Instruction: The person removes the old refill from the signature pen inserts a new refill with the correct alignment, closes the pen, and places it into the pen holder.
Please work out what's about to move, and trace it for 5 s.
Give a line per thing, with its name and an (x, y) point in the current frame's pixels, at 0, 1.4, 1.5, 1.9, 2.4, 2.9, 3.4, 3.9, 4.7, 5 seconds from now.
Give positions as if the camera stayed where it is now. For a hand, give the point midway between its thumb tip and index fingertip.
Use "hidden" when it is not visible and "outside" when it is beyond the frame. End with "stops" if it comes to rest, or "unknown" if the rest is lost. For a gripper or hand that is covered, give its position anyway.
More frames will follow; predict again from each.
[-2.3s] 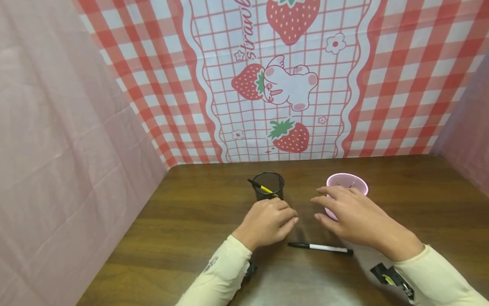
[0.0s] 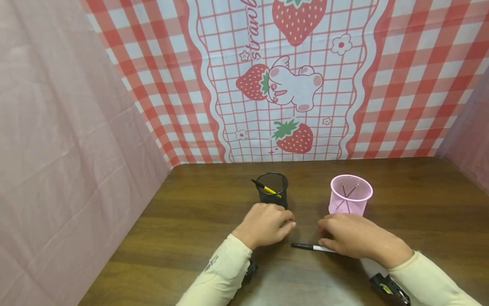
black and white pen: (322, 248) (321, 248) (321, 247) (320, 246) (320, 244) (320, 242) (318, 236) (318, 231) (317, 228) (317, 227)
right hand: (325, 240) (330, 247) (329, 248) (329, 248) (331, 246) (331, 243) (329, 237) (328, 234) (327, 232) (326, 229)

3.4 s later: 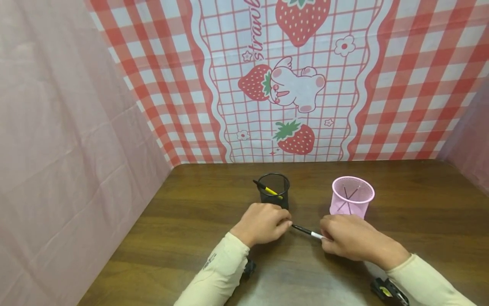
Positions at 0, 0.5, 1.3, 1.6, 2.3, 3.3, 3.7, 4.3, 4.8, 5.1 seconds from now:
black and white pen: (320, 237) (320, 233) (319, 229) (318, 228) (316, 225) (312, 221) (310, 219) (310, 215) (314, 207) (317, 207)
left hand: (295, 221) (296, 221) (297, 221) (300, 220) (305, 221) (301, 217) (299, 216) (299, 212) (305, 203) (308, 204)
right hand: (331, 239) (330, 236) (329, 233) (328, 231) (327, 227) (321, 224) (320, 223) (315, 218) (320, 211) (323, 210)

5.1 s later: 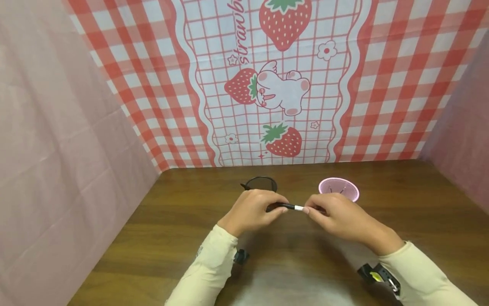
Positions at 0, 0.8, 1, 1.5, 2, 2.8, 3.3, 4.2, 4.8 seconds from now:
left hand: (294, 206) (290, 210) (288, 209) (287, 207) (285, 210) (284, 215) (283, 215) stops

